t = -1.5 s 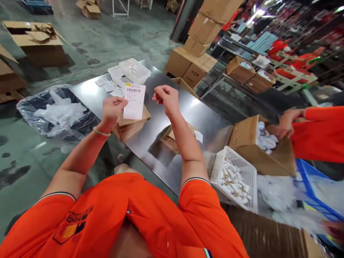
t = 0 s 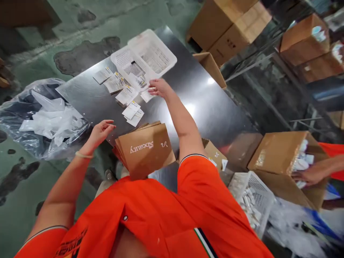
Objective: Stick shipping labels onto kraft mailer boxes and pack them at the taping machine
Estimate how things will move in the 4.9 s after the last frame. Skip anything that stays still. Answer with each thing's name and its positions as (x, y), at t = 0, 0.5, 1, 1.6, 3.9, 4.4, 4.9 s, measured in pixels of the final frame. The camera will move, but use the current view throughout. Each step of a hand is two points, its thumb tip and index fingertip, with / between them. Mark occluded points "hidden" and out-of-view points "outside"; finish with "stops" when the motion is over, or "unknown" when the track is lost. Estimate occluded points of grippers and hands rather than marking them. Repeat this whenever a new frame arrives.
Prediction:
white shipping label with yellow stripe: (131, 110) (131, 110) (131, 110) (132, 106) (149, 150) hidden hidden
left hand: (115, 125)/(113, 123) (131, 144)/(135, 133) (123, 119)/(124, 117) (129, 111)/(127, 106) (126, 134)/(130, 136) unknown
right hand: (148, 80)/(149, 83) (171, 158)/(175, 152) (171, 162)/(175, 161) (178, 161)/(178, 164) unknown

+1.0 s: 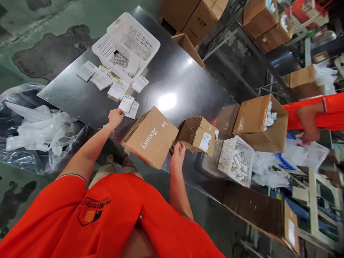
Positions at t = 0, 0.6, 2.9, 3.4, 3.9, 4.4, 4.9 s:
white shipping label with yellow stripe: (126, 103) (128, 99) (154, 138) hidden hidden hidden hidden
left hand: (121, 114)/(122, 112) (125, 105)/(121, 101) (129, 128)/(131, 129) unknown

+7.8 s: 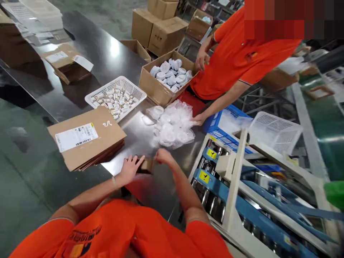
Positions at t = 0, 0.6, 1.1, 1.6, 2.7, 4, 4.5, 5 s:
labeled kraft mailer box: (144, 166) (142, 166) (141, 166) (140, 176) (141, 168) (147, 176) stops
white basket of small bottles: (116, 99) (116, 98) (123, 100) (134, 115) stops
bagged round white container: hidden hidden hidden hidden (173, 139) (167, 170) stops
left hand: (136, 168)/(144, 155) (136, 170)/(146, 159) (133, 168)/(144, 158) (131, 168)/(145, 161) (131, 170)/(143, 158) (146, 182)/(150, 164) stops
right hand: (151, 144)/(151, 144) (134, 111)/(134, 108) (115, 116)/(120, 118) (135, 134)/(138, 137) (184, 139)/(180, 138) (173, 149)/(171, 150) (169, 142)/(169, 142) (171, 141)/(170, 139)

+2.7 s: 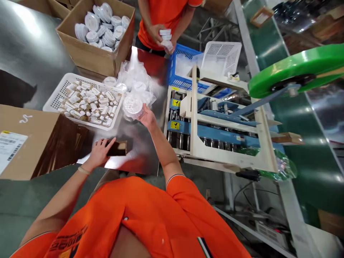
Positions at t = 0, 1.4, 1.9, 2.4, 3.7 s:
labeled kraft mailer box: (116, 148) (124, 152) stops
bagged round white container: (133, 107) (142, 137) (142, 137) (142, 137) (142, 141)
left hand: (108, 154)/(115, 139) (126, 156)/(124, 140) stops
right hand: (142, 102)/(139, 104) (141, 117)/(140, 118) (136, 112)/(136, 112) (136, 110)/(135, 109) (140, 141)/(142, 131)

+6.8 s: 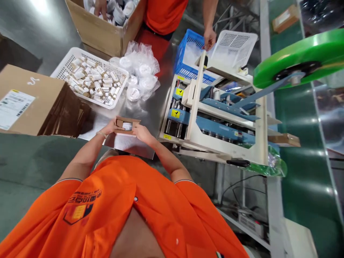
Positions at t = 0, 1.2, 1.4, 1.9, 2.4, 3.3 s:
labeled kraft mailer box: (126, 126) (183, 99) (186, 97) hidden hidden hidden
labeled kraft mailer box: (26, 100) (26, 100) (26, 100) (26, 100) (88, 94) (138, 135)
left hand: (127, 127)/(125, 121) (180, 109)/(181, 93) (182, 110)/(184, 93) (0, 90)/outside (56, 108)/(52, 107) (142, 122)/(143, 116)
right hand: (133, 132)/(131, 132) (148, 135)/(151, 132) (151, 135)/(152, 132) (118, 118)/(117, 117) (104, 100)/(105, 97) (136, 129)/(134, 131)

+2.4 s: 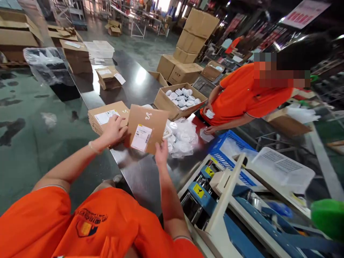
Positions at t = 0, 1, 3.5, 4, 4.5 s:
labeled kraft mailer box: (147, 129) (156, 181) (147, 160) (148, 166) (152, 162)
bagged round white container: (167, 146) (167, 146) hidden (147, 164) hidden
left hand: (124, 125)/(122, 123) (164, 172)/(167, 167) (141, 168)/(147, 155) (148, 169)/(150, 152) (148, 171)/(151, 170)
right hand: (151, 138)/(152, 136) (157, 174)/(152, 174) unknown

